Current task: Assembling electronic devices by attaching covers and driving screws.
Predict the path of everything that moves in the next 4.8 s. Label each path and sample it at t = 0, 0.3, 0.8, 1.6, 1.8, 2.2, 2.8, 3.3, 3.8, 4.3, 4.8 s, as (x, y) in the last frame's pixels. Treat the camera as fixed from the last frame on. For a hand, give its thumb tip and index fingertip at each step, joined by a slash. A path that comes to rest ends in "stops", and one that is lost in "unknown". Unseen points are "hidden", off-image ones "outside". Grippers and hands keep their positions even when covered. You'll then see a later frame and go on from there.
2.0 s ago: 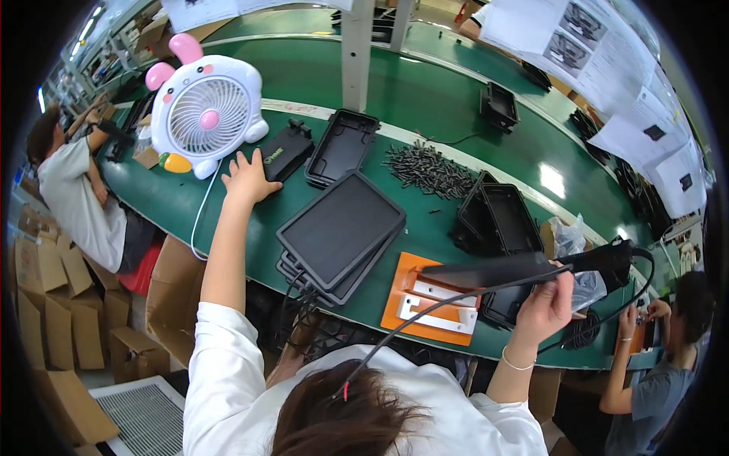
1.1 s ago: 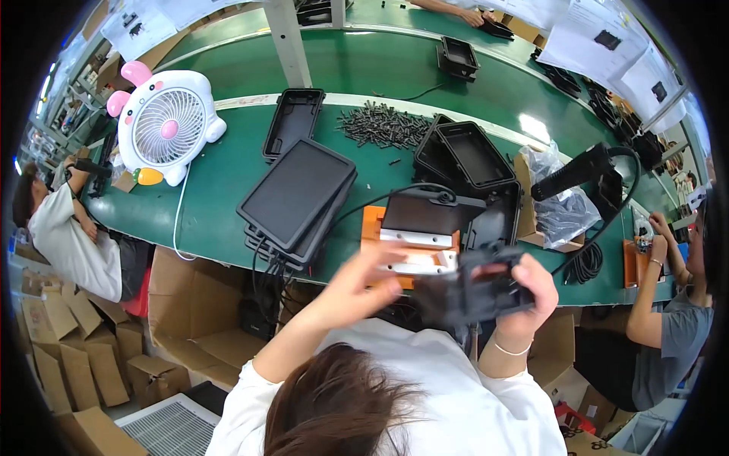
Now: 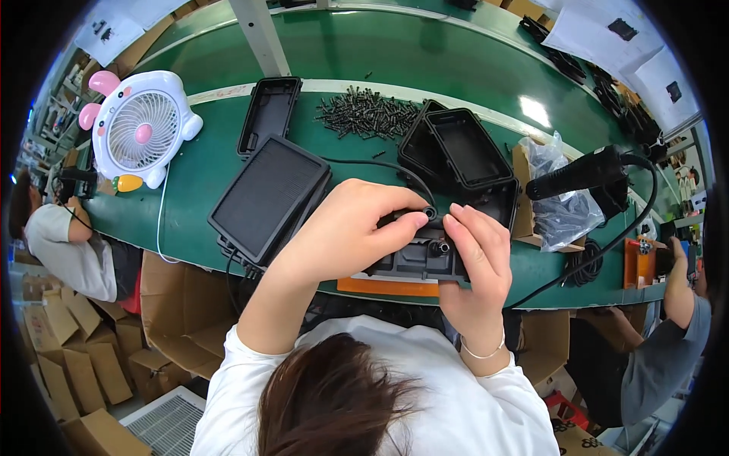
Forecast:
black solar panel with cable: (412, 219) (403, 226) (400, 237) (433, 219) (439, 219) (448, 216) (407, 230) (429, 226) (434, 227) (425, 213) (424, 237)
black plastic housing: (416, 258) (421, 253) (427, 252) (427, 252) (427, 252) (427, 252) (422, 264) (427, 258) (436, 258) (420, 247) (415, 293)
black electric screwdriver: (575, 174) (575, 174) (575, 174) (575, 174) (575, 174) (579, 175) (559, 189) (438, 114) (555, 126) (590, 207) (589, 180)
left hand: (420, 222)/(422, 208) (386, 129)/(378, 133) (378, 82)/(377, 75) (419, 211)/(435, 207) (413, 211)/(429, 208) (411, 218)/(444, 205) (414, 240)/(423, 195) (421, 236)/(419, 197) (433, 235)/(415, 212) (411, 215)/(398, 193) (403, 277)/(400, 256)
right hand: (456, 261)/(449, 220) (443, 277)/(443, 229) (470, 314)/(487, 276) (499, 276)/(504, 262) (511, 267)/(518, 255) (558, 164)/(589, 159) (685, 243)/(653, 91) (638, 199)/(600, 59) (621, 118)/(599, 73) (670, 179)/(651, 164) (589, 257)/(598, 257)

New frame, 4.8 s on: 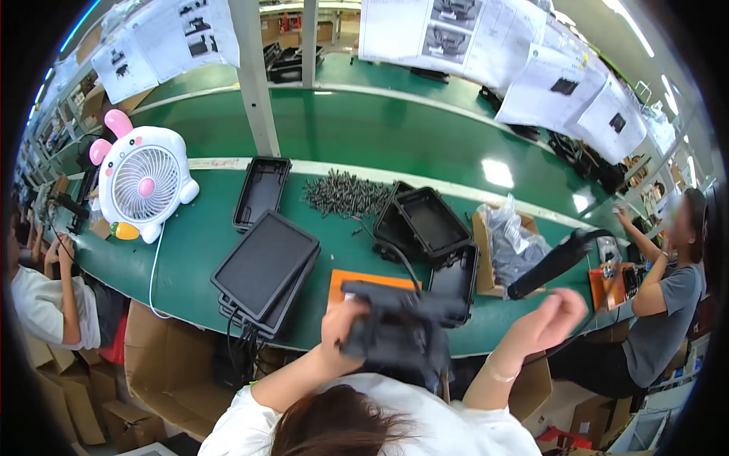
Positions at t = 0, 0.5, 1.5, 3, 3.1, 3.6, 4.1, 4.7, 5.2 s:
black solar panel with cable: (399, 296) (465, 335) (389, 106) (423, 133) stops
black plastic housing: (396, 340) (383, 399) (379, 120) (423, 123) stops
black solar panel with cable: (264, 263) (264, 263) (264, 263) (264, 263) (264, 263) (398, 272) (391, 291) (393, 298) (393, 304)
black plastic housing: (261, 192) (261, 192) (261, 192) (396, 374) (393, 334) (396, 307) (399, 324) (401, 326) (399, 330)
small black screw: hidden hidden hidden hidden hidden hidden hidden (368, 229) (389, 249)
left hand: (384, 330)/(381, 313) (353, 374)/(353, 367) (237, 313)/(218, 315) (321, 347)/(323, 330) (345, 335)/(338, 316) (358, 281)/(368, 255) (350, 243)/(366, 243) (364, 239)/(361, 234) (374, 255)/(386, 243)
right hand: (542, 289)/(550, 287) (492, 280)/(474, 289) (402, 114)/(388, 124) (459, 336)/(416, 282) (446, 330)/(418, 296) (422, 315)/(425, 286) (432, 323)/(430, 295) (432, 335)/(426, 311) (429, 337)/(422, 318)

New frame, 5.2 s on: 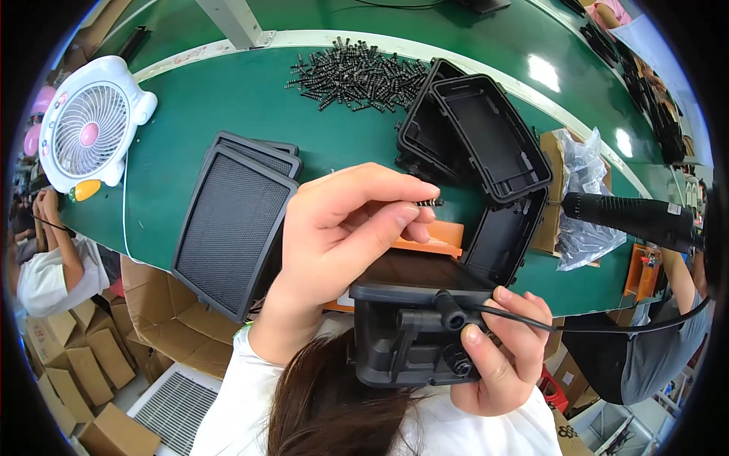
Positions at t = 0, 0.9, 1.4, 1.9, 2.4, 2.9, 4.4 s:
black solar panel with cable: (419, 282) (433, 291) (443, 297) (433, 283) (451, 282) (457, 282) (505, 369)
black plastic housing: (419, 344) (435, 354) (445, 359) (429, 350) (438, 341) (442, 342) (457, 436)
black electric screwdriver: (629, 217) (629, 217) (629, 217) (670, 332) (627, 382) (595, 407) (639, 199)
small black screw: (427, 203) (431, 246) (433, 269) (459, 272) hidden hidden hidden
left hand: (398, 210)/(424, 191) (400, 345)/(440, 313) (415, 291)/(438, 225) (432, 283)/(450, 246) (448, 291)/(446, 266) (457, 286)/(425, 270) (432, 397)/(444, 397)
right hand: (459, 346)/(458, 334) (459, 333)/(456, 303) (554, 341)/(610, 294) unknown

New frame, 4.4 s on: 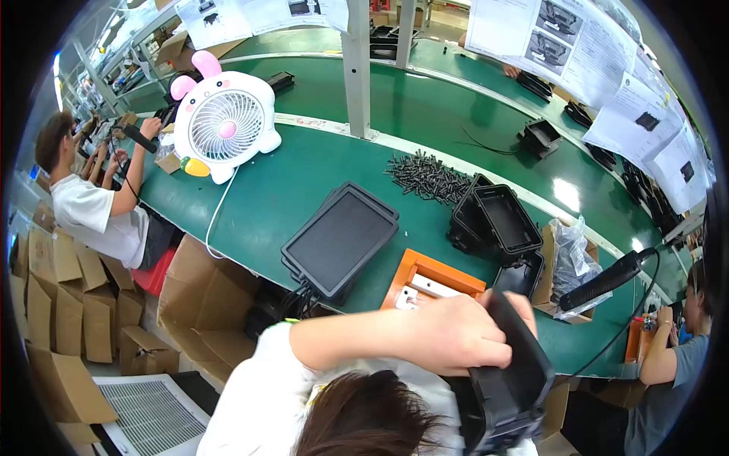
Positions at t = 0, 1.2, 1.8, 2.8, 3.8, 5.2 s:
black solar panel with cable: (522, 348) (465, 140) (468, 135) (468, 135) hidden hidden
black plastic housing: (490, 410) (442, 115) (471, 123) (471, 123) hidden hidden
black solar panel with cable: (339, 239) (339, 239) (339, 239) (478, 283) (445, 267) (486, 284)
black plastic housing: (507, 219) (507, 219) (507, 219) (518, 224) (458, 294) (443, 337)
left hand: (472, 366)/(483, 358) (448, 91)/(439, 95) (390, 193)/(366, 189) (479, 223)/(492, 217) (456, 347)/(462, 331) (456, 287)/(470, 273)
right hand: (518, 294)/(498, 305) (505, 287)/(522, 263) (490, 305)/(502, 283) (493, 304)/(502, 290) (466, 328)/(508, 267) (458, 361)/(471, 348)

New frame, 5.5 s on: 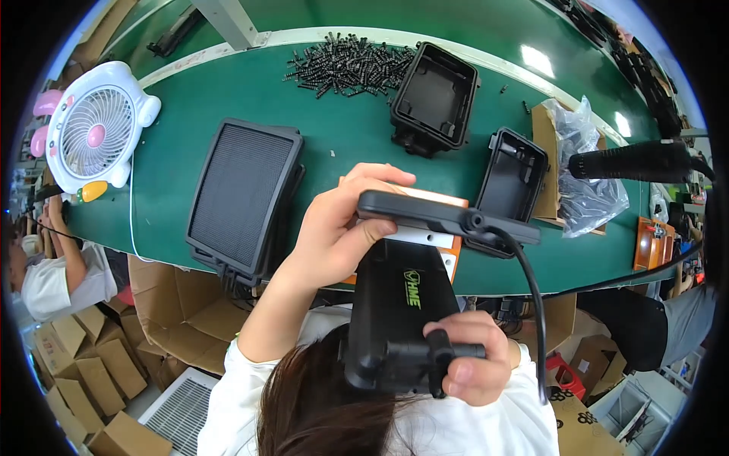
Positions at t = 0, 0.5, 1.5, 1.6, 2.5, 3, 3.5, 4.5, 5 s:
black solar panel with cable: (439, 214) (459, 242) (444, 250) (443, 251) (436, 249) (464, 250) (458, 247) (448, 244) (456, 247)
black plastic housing: (404, 319) (477, 360) (438, 310) (437, 311) (433, 297) (442, 299) (448, 298) (456, 295) (463, 297)
black electric screwdriver: (629, 163) (629, 163) (629, 163) (629, 163) (629, 163) (629, 163) (629, 163) (667, 255) (669, 262)
left hand: (401, 231)/(406, 207) (418, 240)/(418, 226) (412, 274)/(423, 240) (412, 275)/(422, 240) (348, 85)/(353, 85) (418, 224)/(432, 219) (428, 272)/(450, 264) (448, 263)/(464, 222) (461, 265)/(463, 223)
right hand: (425, 378)/(436, 376) (567, 425)/(580, 403) (478, 308)/(481, 278) (478, 309)/(480, 280) (450, 321)/(486, 274) (541, 255)/(549, 243) (565, 242)/(574, 229) unknown

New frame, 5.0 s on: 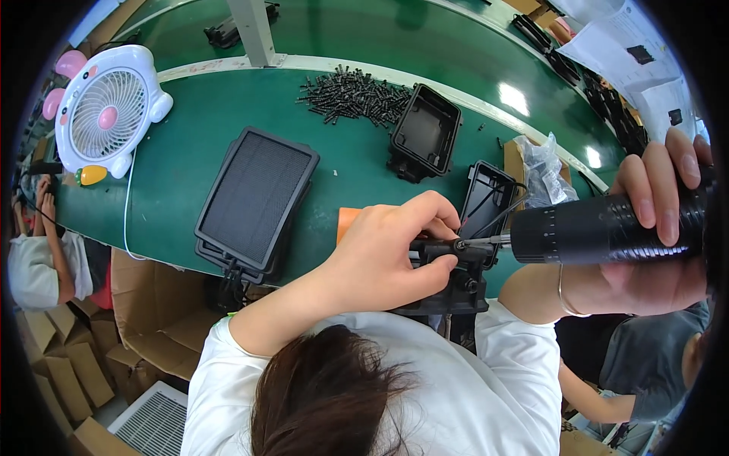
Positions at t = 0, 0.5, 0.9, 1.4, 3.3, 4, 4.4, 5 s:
black solar panel with cable: (444, 246) (446, 247) (453, 250) (458, 251) (447, 244) (472, 313) (504, 305) (481, 319)
black plastic housing: (450, 288) (451, 288) (458, 288) (463, 288) (448, 300) (430, 372) (384, 362) (430, 383)
black electric screwdriver: (604, 228) (606, 254) (591, 242) (573, 226) hidden (621, 157) stops
left hand: (447, 261)/(449, 228) (450, 262)/(449, 226) (453, 262)/(451, 222) (451, 262)/(432, 241) (431, 287)/(405, 263) (415, 316)/(426, 293) (340, 338)/(343, 330) (418, 327)/(482, 265)

